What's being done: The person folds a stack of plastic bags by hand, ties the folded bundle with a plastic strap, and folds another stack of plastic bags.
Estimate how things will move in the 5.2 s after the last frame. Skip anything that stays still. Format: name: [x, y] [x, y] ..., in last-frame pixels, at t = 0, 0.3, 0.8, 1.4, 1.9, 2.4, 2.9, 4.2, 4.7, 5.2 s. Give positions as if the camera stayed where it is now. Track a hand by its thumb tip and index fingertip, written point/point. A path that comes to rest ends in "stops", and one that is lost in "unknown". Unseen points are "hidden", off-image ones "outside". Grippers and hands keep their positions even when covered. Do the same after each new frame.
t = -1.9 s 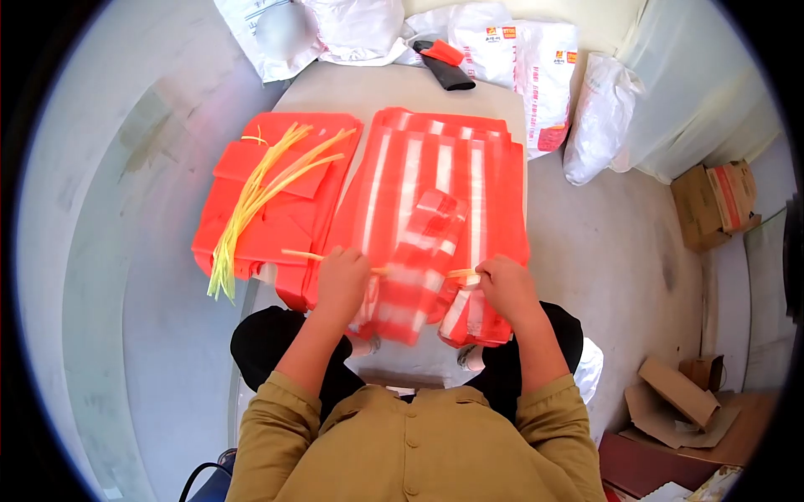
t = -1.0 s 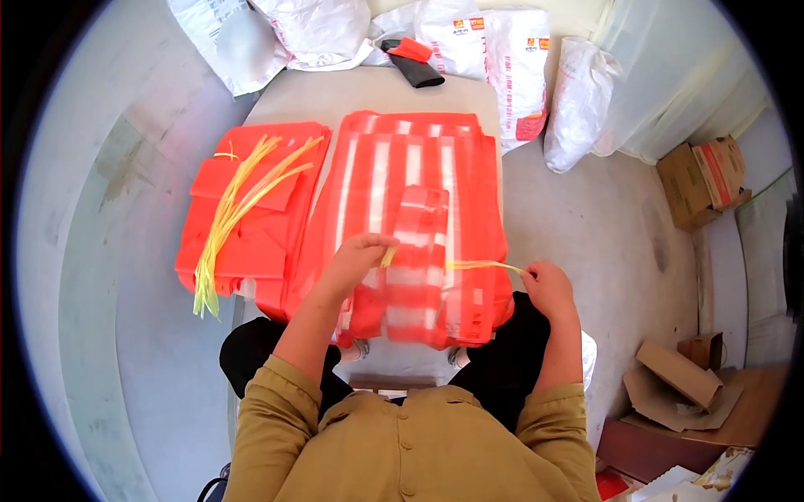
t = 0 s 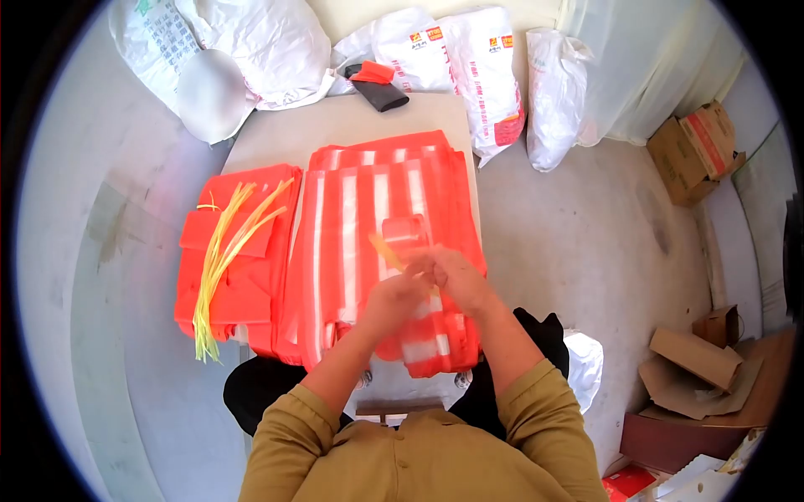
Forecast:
folded red-and-white striped bag bundle: [417, 296] [417, 296] [417, 296] [417, 296] [417, 296] [417, 296] [417, 296] [417, 296] [413, 303] [388, 313]
yellow plastic strap: [402, 265] [408, 272] [403, 279] [408, 288] [401, 295] [410, 280] [408, 278] [406, 282] [411, 297] [388, 308]
left hand: [421, 293]/[427, 287] [408, 279]/[412, 276] [409, 291]/[404, 286] [383, 296]/[376, 300] [386, 292]/[379, 294] [414, 300]/[411, 273] [411, 292]/[407, 291] [409, 289]/[405, 295] [399, 311]/[388, 290] [385, 327]/[383, 310]
right hand: [432, 248]/[409, 254] [425, 283]/[422, 264] [422, 294]/[420, 287] [439, 280]/[444, 280] [417, 286]/[428, 298] [416, 292]/[416, 289] [416, 290]/[418, 288] [424, 293]/[420, 292] [439, 295]/[435, 270] [422, 302]/[422, 269]

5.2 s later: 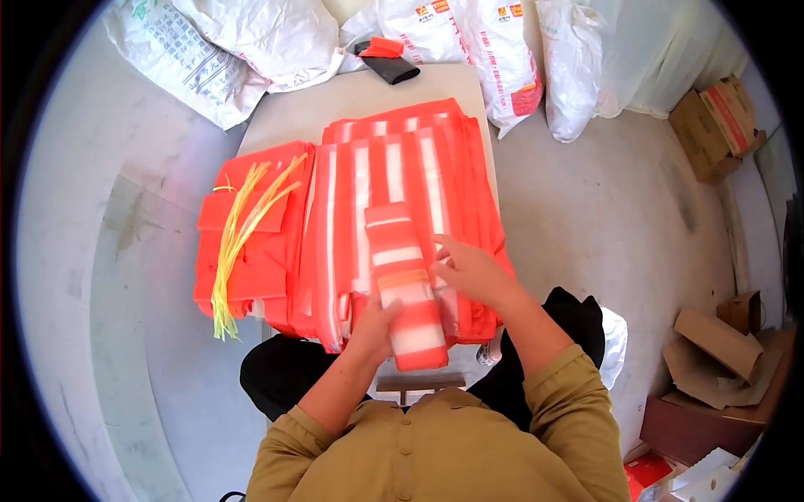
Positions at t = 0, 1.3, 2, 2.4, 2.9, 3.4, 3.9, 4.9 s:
folded red-and-white striped bag bundle: [404, 284] [435, 262] [443, 266] [411, 302] [240, 202] stops
yellow plastic strap: [403, 277] [430, 252] [438, 250] [404, 288] [235, 203] stops
left hand: [398, 296]/[397, 279] [445, 327]/[445, 312] [437, 324]/[450, 323] [380, 305]/[377, 282] [239, 233]/[245, 223] [329, 298]/[316, 264] [343, 291]/[331, 259] [288, 259]/[302, 252]
right hand: [435, 268]/[435, 235] [443, 272]/[441, 235] [451, 276]/[446, 233] [420, 308]/[404, 259] [400, 285]/[394, 250] [408, 289]/[397, 266] [427, 287]/[416, 261] [380, 272]/[380, 268]

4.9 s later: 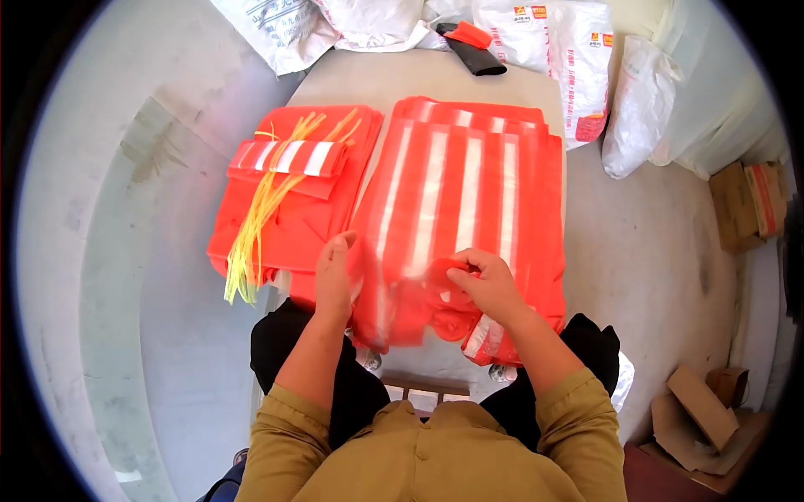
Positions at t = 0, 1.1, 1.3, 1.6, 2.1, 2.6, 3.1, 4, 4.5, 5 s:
stack of red-and-white striped plastic bags: [446, 213] [426, 225] [423, 222] [423, 222] [423, 222] [429, 220] [434, 218] [445, 217] [451, 222] [454, 223]
left hand: [342, 238]/[355, 232] [353, 249]/[362, 241] [350, 247]/[360, 240] [349, 246]/[357, 235] [359, 257]/[352, 237] [357, 315]/[349, 265] [410, 271]/[413, 246] [423, 295]/[432, 280] [427, 283]/[430, 277] [424, 278]/[428, 275]
right hand: [448, 277]/[448, 272] [441, 306]/[424, 298] [442, 295]/[427, 283] [445, 291]/[429, 277] [445, 286]/[433, 274] [444, 322]/[424, 310] [448, 327]/[432, 316] [450, 286]/[448, 277] [525, 274]/[531, 252] [522, 275]/[526, 249]

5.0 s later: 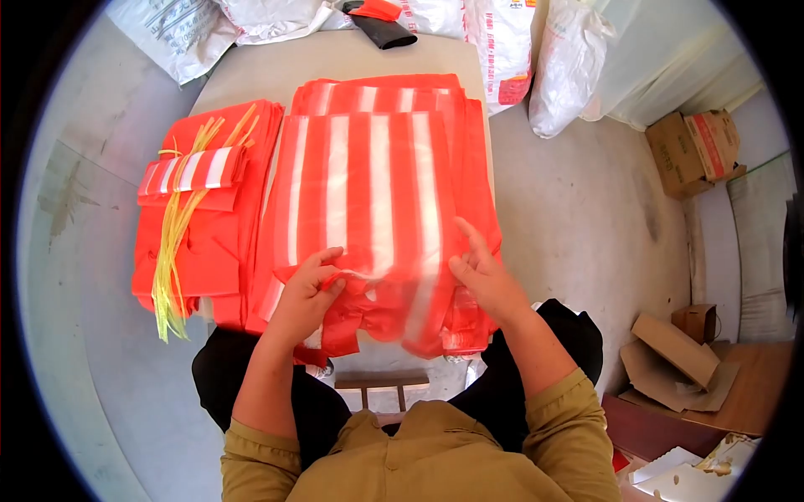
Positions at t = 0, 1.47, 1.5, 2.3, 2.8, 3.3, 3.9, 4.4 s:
left hand: [342, 281]/[345, 277] [350, 310]/[352, 302] [350, 310]/[353, 302] [351, 310]/[356, 300] [355, 312]/[358, 300] [354, 310]/[360, 298] [351, 308]/[356, 299] [347, 307]/[355, 296]
right hand: [450, 260]/[452, 228] [404, 291]/[378, 276] [404, 290]/[380, 276] [412, 289]/[391, 274] [380, 271]/[359, 244] [374, 273]/[350, 245] stops

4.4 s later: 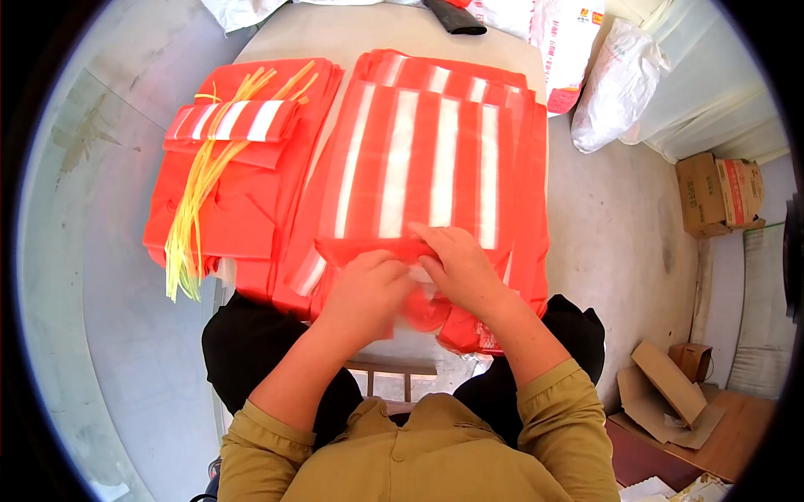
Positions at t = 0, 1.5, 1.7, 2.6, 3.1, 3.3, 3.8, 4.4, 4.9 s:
stack of red-and-white striped plastic bags: [417, 188] [419, 188] [418, 186] [409, 214] [410, 209] [413, 210] [413, 211] [414, 205] [425, 220]
left hand: [397, 293]/[407, 282] [386, 269]/[403, 243] [379, 262]/[397, 238] [351, 282]/[339, 273] [347, 255]/[338, 253] [342, 255]/[328, 245] [330, 283]/[331, 257] [316, 272]/[333, 239] [323, 259]/[322, 251]
right hand: [426, 258]/[414, 225] [434, 275]/[420, 248] [427, 274]/[420, 246] [446, 272]/[454, 274] [493, 268]/[487, 240] [499, 267]/[496, 252] [499, 264]/[493, 260] [500, 277]/[487, 248] [517, 269]/[513, 256]

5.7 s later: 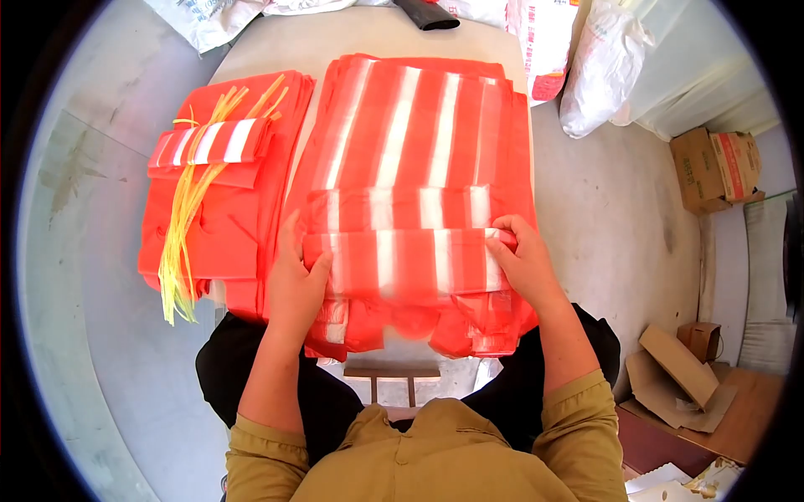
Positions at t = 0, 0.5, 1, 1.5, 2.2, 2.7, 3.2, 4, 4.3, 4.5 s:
stack of red-and-white striped plastic bags: [404, 246] [402, 248] [402, 245] [397, 259] [405, 253] [434, 223] [405, 244] [406, 252] [415, 257] [413, 261]
left hand: [325, 253]/[295, 214] [364, 295]/[377, 256] [343, 276]/[355, 244] [352, 276]/[348, 236] [368, 271]/[379, 243] [363, 289]/[369, 258] [393, 307]/[369, 244] [399, 323]/[391, 261] [406, 338]/[411, 289] [406, 336]/[410, 290]
right hand: [492, 239]/[496, 229] [449, 294]/[433, 259] [453, 280]/[431, 247] [445, 253]/[443, 225] [406, 275]/[392, 241] [519, 213]/[520, 184] [431, 258]/[439, 210] [406, 245]/[401, 214] [424, 209]/[418, 186] [440, 189]/[444, 153]

